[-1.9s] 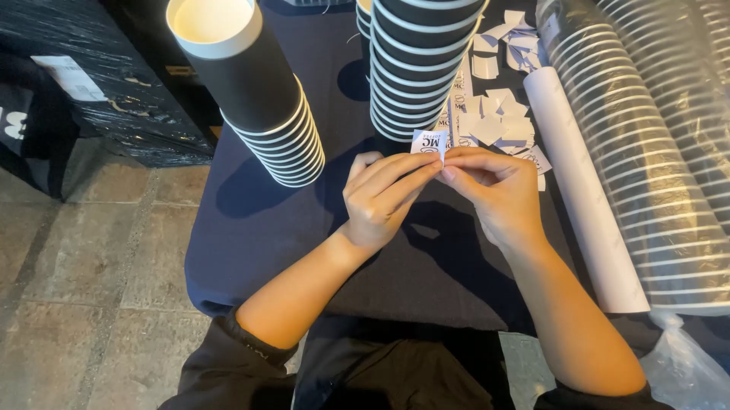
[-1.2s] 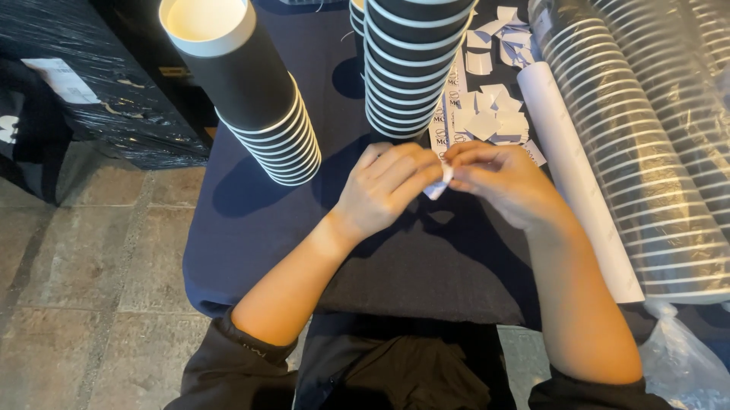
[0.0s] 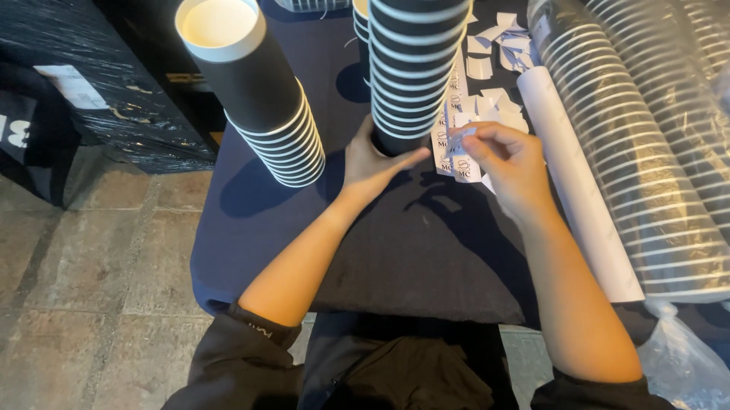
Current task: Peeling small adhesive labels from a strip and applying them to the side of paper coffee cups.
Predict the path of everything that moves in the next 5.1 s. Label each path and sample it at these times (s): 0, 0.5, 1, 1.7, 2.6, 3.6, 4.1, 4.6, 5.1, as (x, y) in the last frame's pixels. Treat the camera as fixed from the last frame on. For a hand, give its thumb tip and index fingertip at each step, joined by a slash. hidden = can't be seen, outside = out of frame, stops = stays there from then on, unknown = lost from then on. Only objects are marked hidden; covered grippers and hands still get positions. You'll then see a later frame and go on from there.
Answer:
tall stack of black paper cups: (414, 68) (408, 66) (417, 70) (429, 78) (442, 80) (593, 93) (642, 69) (447, 124) (438, 86)
white MC logo label: (461, 140) (430, 150) (429, 149) (433, 160) (440, 174) (460, 202) (470, 149) (487, 51) hidden
black paper cup: (399, 142) (411, 140) (415, 146) (424, 160) (432, 173) (449, 175) (390, 86) (482, 29) (445, 22)
white MC logo label: hidden (527, 158) (527, 158) (527, 158) (527, 158) (527, 158) (527, 158) (527, 158) (505, 153)
black paper cup: hidden hidden hidden hidden hidden hidden (489, 133) (416, 201) (414, 176)
left hand: (433, 148)/(390, 107) (405, 115)/(412, 107) (412, 127)/(410, 100) (417, 139)/(418, 105) (406, 148)/(414, 106) (472, 216)/(458, 124) (423, 128)/(368, 42) (499, 79)/outside (439, 173)/(399, 82)
right hand: (457, 139)/(466, 151) (436, 146)/(444, 155) (435, 146)/(443, 147) (426, 151)/(462, 151) (473, 159)/(464, 131) (493, 169)/(521, 95) (516, 139)/(541, 84) (413, 202)/(434, 127) (514, 150)/(532, 132)

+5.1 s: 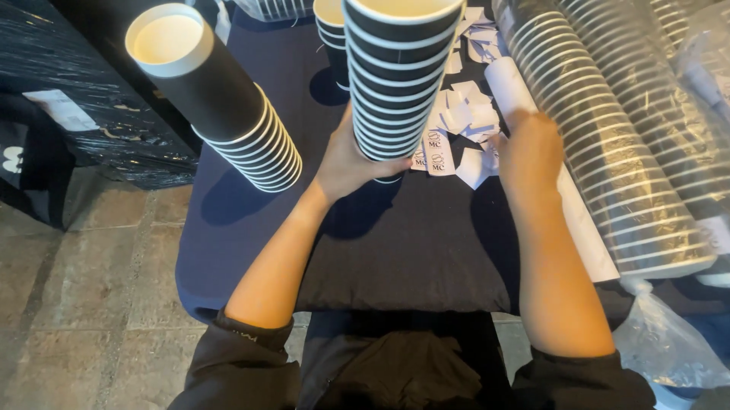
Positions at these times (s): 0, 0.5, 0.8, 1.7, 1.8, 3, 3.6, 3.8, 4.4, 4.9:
tall stack of black paper cups: (397, 82) (384, 73) (405, 73) (395, 68) (387, 62) stops
white MC logo label: (474, 143) (453, 140) (440, 138) (436, 136) (438, 130) (398, 133) (400, 135) (400, 133) (397, 133) (416, 147)
black paper cup: (388, 171) (379, 151) (389, 146) (385, 144) (380, 150) stops
left hand: (412, 166)/(367, 81) (404, 160)/(363, 87) (408, 157)/(374, 87) (411, 159)/(360, 86) (403, 151)/(343, 89) (401, 160)/(406, 155) (399, 161)/(408, 157) (398, 160)/(409, 156) (396, 160)/(406, 156) (414, 164)/(409, 161)
right hand: (491, 140)/(506, 121) (499, 134)/(497, 124) (443, 130)/(444, 129) (435, 128)/(435, 118) (440, 124)/(437, 111) (418, 163)/(418, 145) (419, 164)/(418, 143) (418, 162)/(417, 144) (420, 159)/(419, 143) (424, 165)/(428, 158)

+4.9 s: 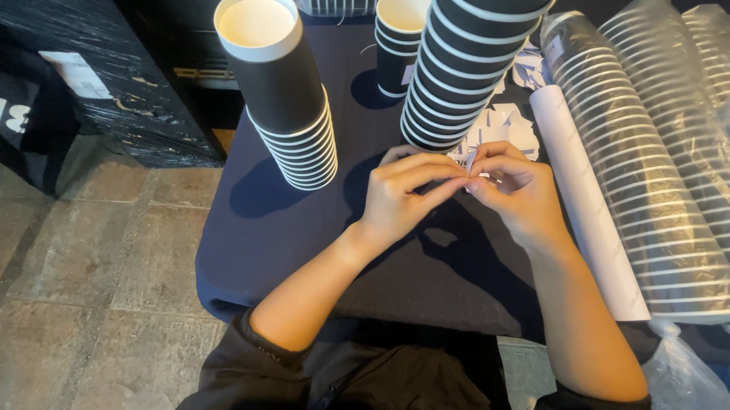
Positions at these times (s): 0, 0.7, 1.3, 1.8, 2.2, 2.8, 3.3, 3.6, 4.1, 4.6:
tall stack of black paper cups: (465, 68) (465, 68) (465, 68) (465, 68) (462, 90) (457, 90) (459, 89) (458, 89) (472, 98) (478, 102)
white MC logo label: (469, 163) (446, 161) (454, 156) (496, 150) (486, 160) (461, 167) (460, 166) (462, 166) (465, 181) (475, 185)
black paper cup: (427, 161) (427, 161) (427, 161) (427, 161) (439, 164) (444, 164) (444, 165) (444, 165) (455, 180) (461, 187)
white label backing square: (472, 159) (527, 149) hidden hidden hidden hidden hidden hidden hidden hidden
left hand: (468, 180)/(464, 177) (432, 158)/(428, 170) (427, 155)/(431, 160) (453, 164)/(387, 104) (462, 154)/(437, 114) (438, 138)/(440, 113) (439, 141)/(438, 111) (436, 144)/(434, 112) (444, 154)/(449, 122) (437, 170)/(441, 126)
right hand: (468, 182)/(473, 175) (563, 153)/(555, 139) (463, 166)/(472, 164) (502, 147)/(502, 153) (487, 160)/(486, 166) (473, 163)/(477, 160) (474, 162)/(477, 160) (474, 162)/(477, 161) (476, 161)/(507, 168) (454, 184)/(510, 179)

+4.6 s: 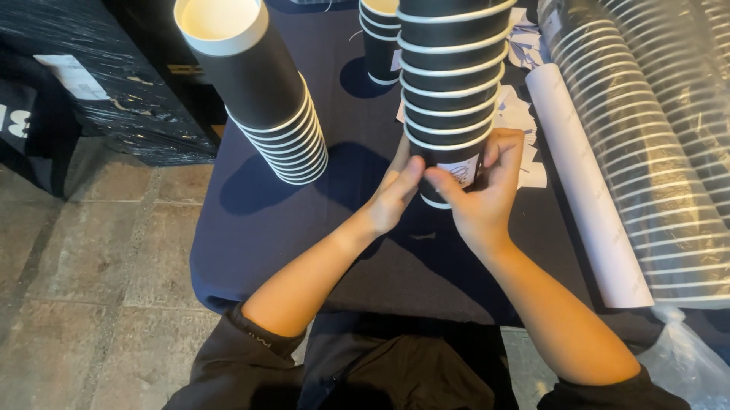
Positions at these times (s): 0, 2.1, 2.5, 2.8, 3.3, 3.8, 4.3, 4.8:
tall stack of black paper cups: (452, 85) (454, 137) (433, 101) (416, 84) (411, 88) (419, 95) stops
bunch of white paper scraps: hidden hidden hidden (508, 131) (515, 135) (511, 130) (519, 105) (514, 111)
right hand: (436, 171)/(494, 164) (430, 206)/(441, 131) (450, 158)/(454, 124) (507, 133)/(501, 125) (511, 144)/(511, 126) (500, 134)/(507, 116) (530, 122)/(529, 92) (525, 119)/(526, 101)

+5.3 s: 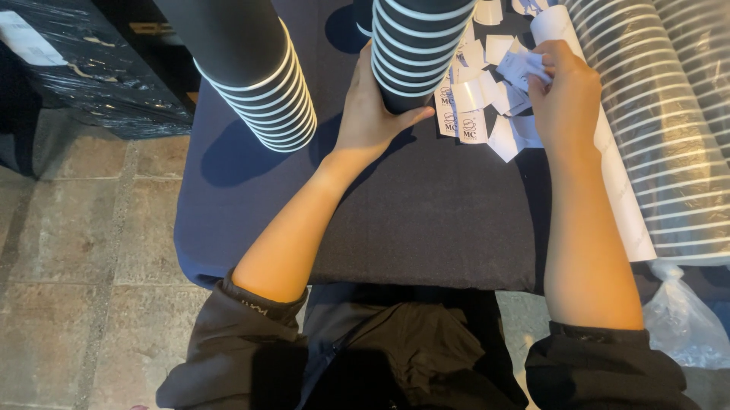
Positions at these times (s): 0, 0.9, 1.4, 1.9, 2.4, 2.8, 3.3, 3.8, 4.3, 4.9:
tall stack of black paper cups: (416, 51) outside stops
bunch of white paper scraps: (524, 69) (524, 46) (537, 13) hidden hidden hidden hidden hidden hidden hidden
left hand: (431, 111)/(381, 36) (427, 117)/(425, 91) (441, 134)/(459, 121) (496, 99)/(515, 69) (491, 80)/(499, 76) (487, 79)/(497, 66) (483, 80)/(498, 61) (487, 157)/(491, 122) (498, 132)/(503, 123) (506, 136)/(509, 111)
right hand: (536, 79)/(536, 55) (527, 52)/(533, 21) (522, 26)/(531, 4) (500, 162)/(517, 126) (512, 150)/(511, 133) (506, 153)/(513, 122) (523, 128)/(525, 114) (515, 147)/(516, 120) (532, 123)/(523, 116) (534, 134)/(534, 115)

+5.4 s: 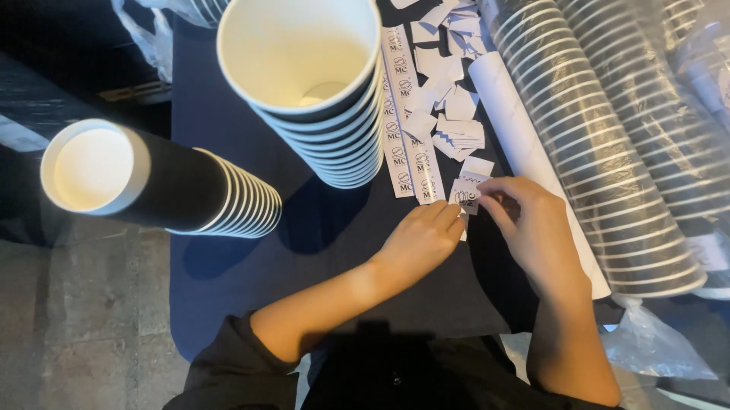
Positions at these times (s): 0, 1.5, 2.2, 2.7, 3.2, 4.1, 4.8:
small white label square: (462, 228) (445, 228) (439, 225) (433, 217) stops
white MC logo label: (464, 197) (460, 217) stops
left hand: (454, 235)/(456, 225) (432, 225)/(442, 220) (428, 223)/(444, 213) (425, 219)/(437, 207) (420, 213)/(436, 203) stops
right hand: (480, 199)/(480, 190) (473, 161)/(463, 153) (468, 170)/(459, 149) (473, 190)/(466, 182) (509, 162)/(512, 133) (479, 191)/(472, 163) (478, 198)/(483, 180)

